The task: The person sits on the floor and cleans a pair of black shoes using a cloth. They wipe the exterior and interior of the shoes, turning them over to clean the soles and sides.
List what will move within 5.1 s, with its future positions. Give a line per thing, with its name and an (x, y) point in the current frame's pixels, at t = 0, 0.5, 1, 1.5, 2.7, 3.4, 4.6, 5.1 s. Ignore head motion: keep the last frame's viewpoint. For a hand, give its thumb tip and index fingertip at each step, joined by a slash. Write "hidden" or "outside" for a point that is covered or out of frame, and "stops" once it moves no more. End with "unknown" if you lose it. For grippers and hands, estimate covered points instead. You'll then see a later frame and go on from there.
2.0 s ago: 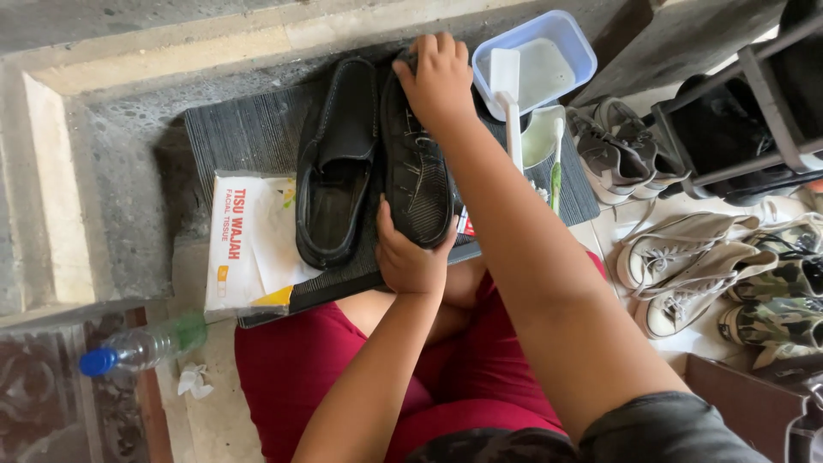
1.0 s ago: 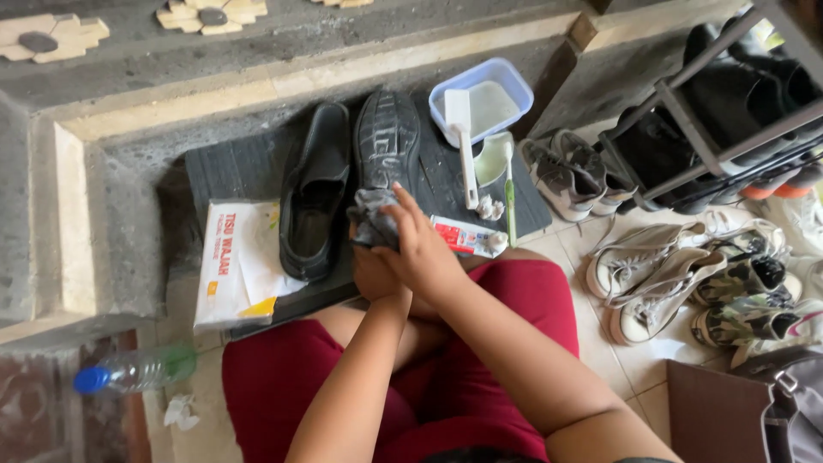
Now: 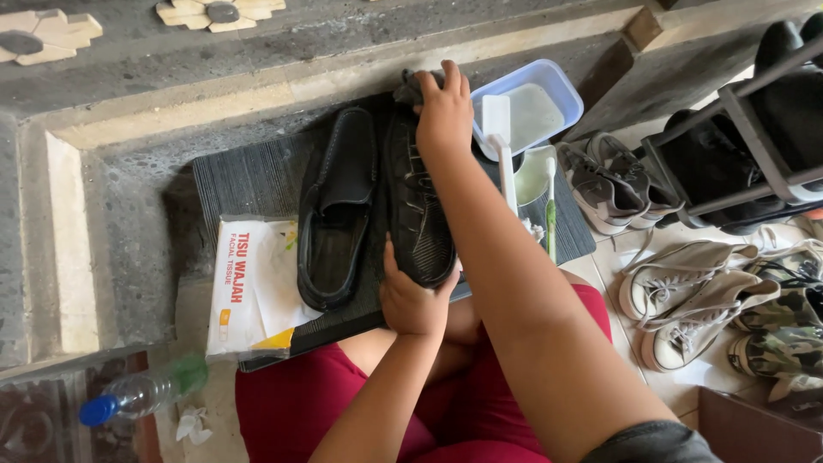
gray cloth: (415, 87) (408, 129) (393, 248) (416, 131) (393, 254) (388, 110) (445, 298) (429, 275)
left hand: (456, 261)/(385, 248) (453, 262)/(384, 248) (433, 267)/(387, 250) (447, 260)/(381, 244) (437, 259)/(381, 248) (450, 258)/(381, 249) (402, 269)/(376, 243) (406, 266)/(377, 243)
right hand: (427, 109)/(420, 76) (414, 156)/(413, 135) (401, 294)/(395, 262) (409, 157)/(424, 136) (397, 295)/(388, 269) (393, 125)/(391, 99) (443, 322)/(437, 278) (434, 307)/(426, 269)

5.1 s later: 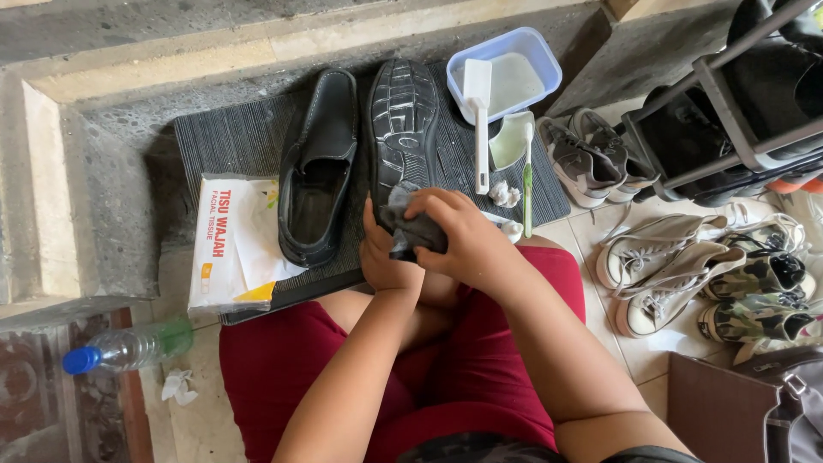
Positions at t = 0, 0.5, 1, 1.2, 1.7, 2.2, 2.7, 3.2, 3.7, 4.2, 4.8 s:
gray cloth: (411, 223) (400, 155) (415, 130) (398, 141) (375, 127) (389, 92) (411, 72) (410, 82) (426, 82) (423, 79) (423, 91)
left hand: (390, 218)/(362, 197) (422, 222)/(365, 204) (437, 218)/(366, 201) stops
right hand: (416, 254)/(408, 216) (408, 175)/(403, 147) (408, 141)/(412, 113) (396, 153)/(405, 126) (384, 149)/(378, 111) (401, 115)/(388, 80) (415, 98)/(395, 84) (408, 110)/(390, 107) (424, 111)/(411, 111) (410, 106)/(406, 113) (416, 112)/(408, 118)

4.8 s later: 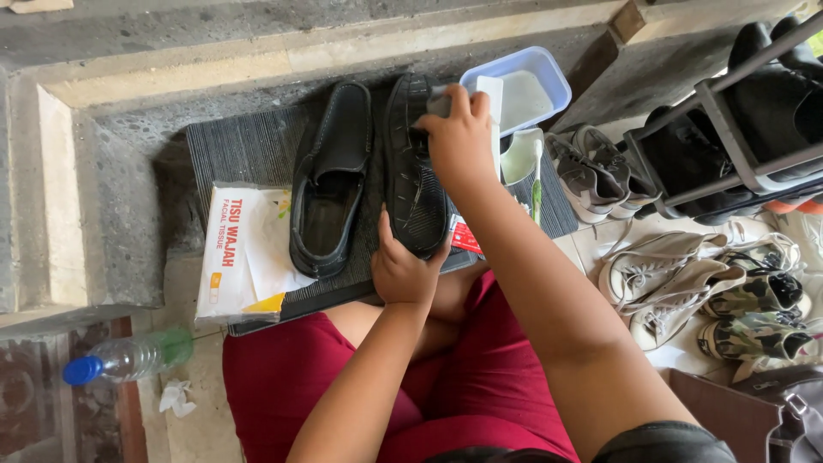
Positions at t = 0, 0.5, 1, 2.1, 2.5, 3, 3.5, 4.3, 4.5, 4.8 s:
black loafer: (413, 167) (409, 168) (409, 165) (420, 174) (418, 151) (417, 160) (422, 162) (413, 167) (418, 163) (419, 161)
gray cloth: (438, 105) (433, 124) (409, 133) (407, 220) (396, 182) (396, 205) (400, 206) (416, 92) (419, 77) (422, 79)
left hand: (450, 233)/(384, 214) (448, 231)/(382, 214) (439, 231)/(383, 217) (416, 243)/(384, 182) (444, 261)/(388, 179) (433, 266)/(381, 181) (434, 260)/(386, 178) (439, 260)/(382, 173) stops
right hand: (431, 126)/(423, 131) (423, 147)/(413, 146) (405, 157)/(394, 156) (388, 250)/(403, 219) (388, 194)/(398, 163) (386, 214)/(398, 196) (394, 211)/(404, 196) (408, 98)/(423, 87) (416, 83)/(430, 72) (417, 85)/(433, 71)

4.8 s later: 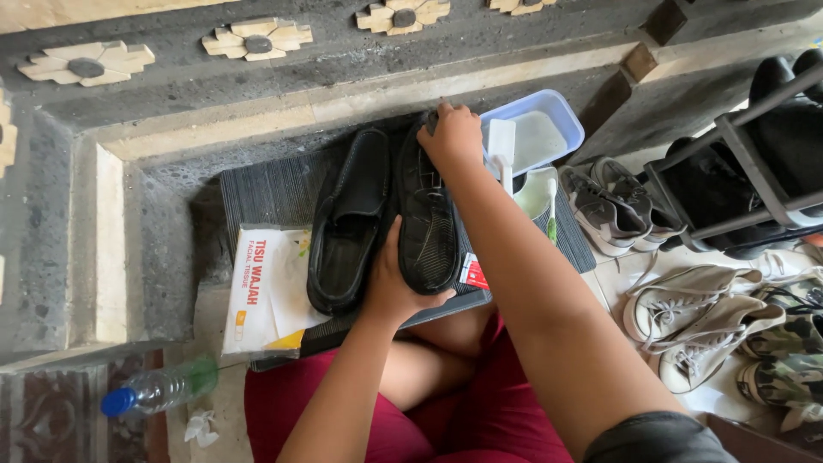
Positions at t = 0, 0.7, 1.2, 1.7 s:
gray cloth: (431, 122) (426, 243) (419, 142) (413, 138)
right hand: (427, 128)/(442, 115) (414, 252)/(425, 236) (409, 151)/(424, 132) (403, 144)/(413, 131)

